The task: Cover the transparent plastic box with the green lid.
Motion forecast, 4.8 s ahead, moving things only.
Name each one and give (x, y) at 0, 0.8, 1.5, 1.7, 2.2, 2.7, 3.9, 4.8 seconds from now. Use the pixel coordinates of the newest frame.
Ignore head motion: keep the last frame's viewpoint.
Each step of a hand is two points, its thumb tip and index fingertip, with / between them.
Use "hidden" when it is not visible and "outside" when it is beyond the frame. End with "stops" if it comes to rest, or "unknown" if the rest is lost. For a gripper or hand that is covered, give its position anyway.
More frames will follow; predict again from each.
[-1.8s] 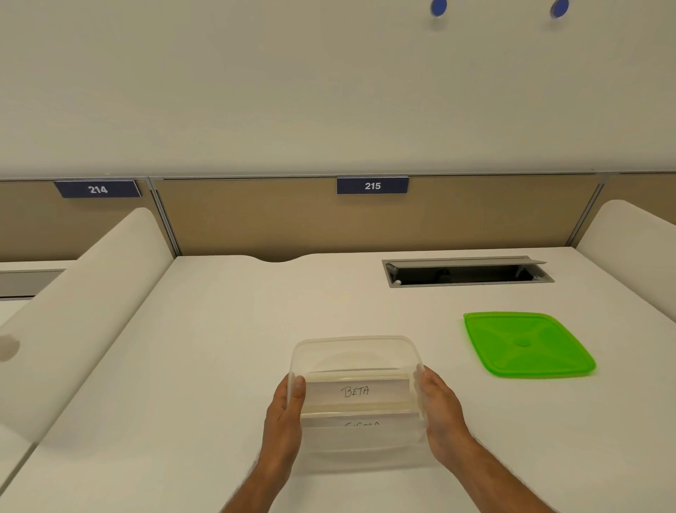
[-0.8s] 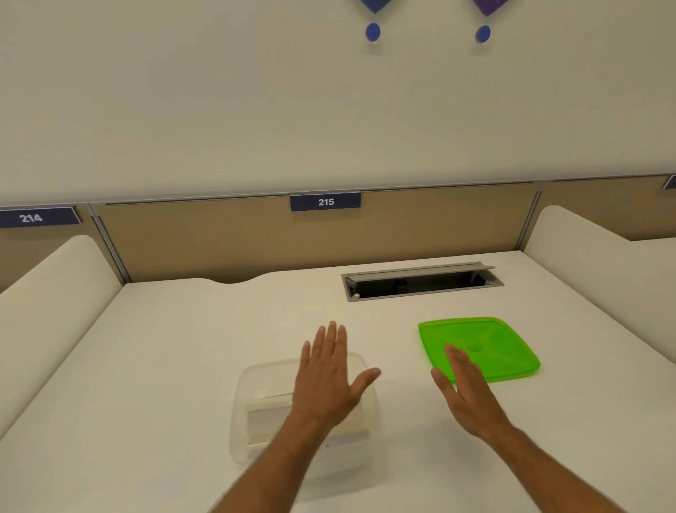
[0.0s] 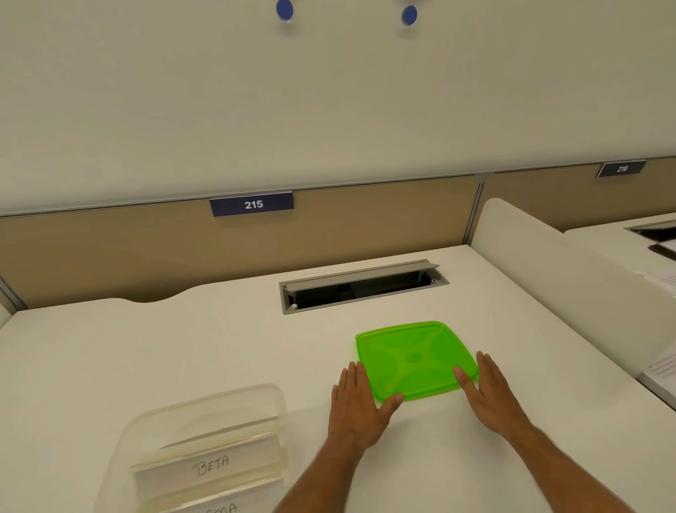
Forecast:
green plastic lid: (414, 360) (403, 357) (366, 358) (331, 373) (255, 402) (212, 357) (224, 424) (216, 447)
left hand: (399, 392)/(355, 360) (367, 379)/(354, 356) (309, 331)/(305, 330) (267, 334)/(268, 334) (184, 359)/(187, 363) (176, 395)/(170, 389) (129, 407)/(136, 409) (114, 428)/(122, 430)
right hand: (457, 371)/(479, 355) (462, 377)/(464, 361) (422, 318)/(424, 302) (385, 327)/(388, 322) (303, 395)/(309, 369) (245, 412)/(262, 382) (282, 374)/(280, 371) (274, 393)/(276, 382)

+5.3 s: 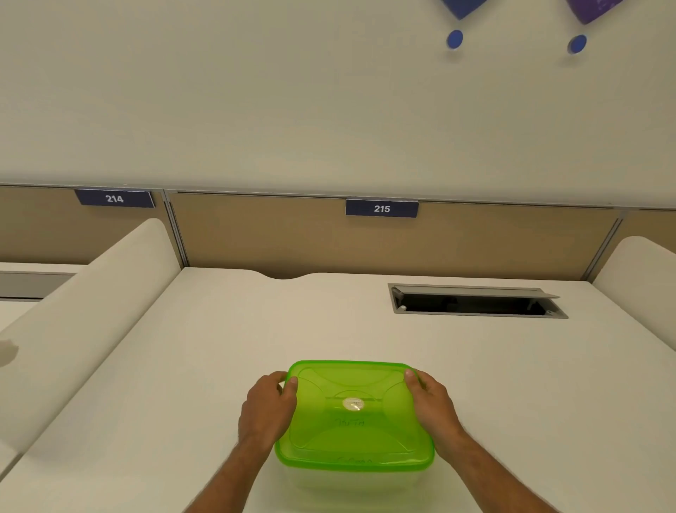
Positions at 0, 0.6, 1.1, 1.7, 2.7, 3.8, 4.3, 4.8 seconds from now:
left hand: (291, 375)/(288, 374) (291, 372)/(291, 378) (304, 348)/(293, 367) (304, 354)/(295, 372) (310, 441)/(278, 472) (307, 439)/(280, 468) (307, 439)/(277, 469) (310, 437)/(275, 452)
right hand: (405, 371)/(399, 375) (401, 367)/(399, 379) (403, 369)/(400, 381) (403, 369)/(401, 381) (409, 364)/(417, 392) (404, 431)/(430, 457) (412, 449)/(430, 469) (407, 432)/(433, 468)

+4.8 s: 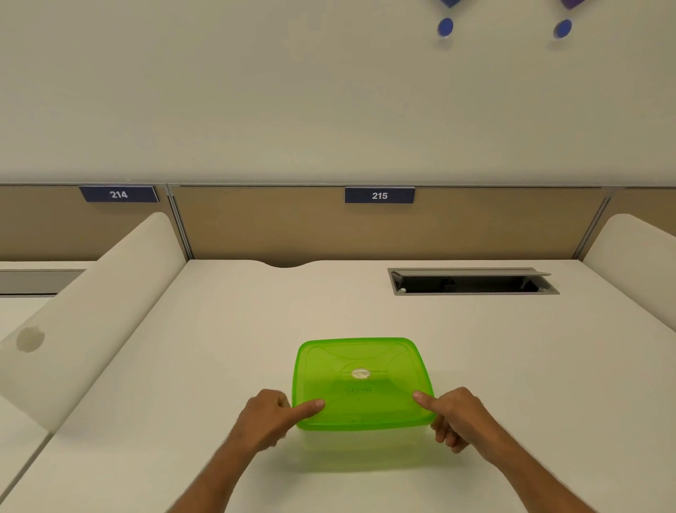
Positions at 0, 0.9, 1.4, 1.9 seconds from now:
left hand: (323, 402)/(291, 418) (354, 377)/(338, 341) stops
right hand: (411, 395)/(436, 426) (363, 378)/(370, 342) stops

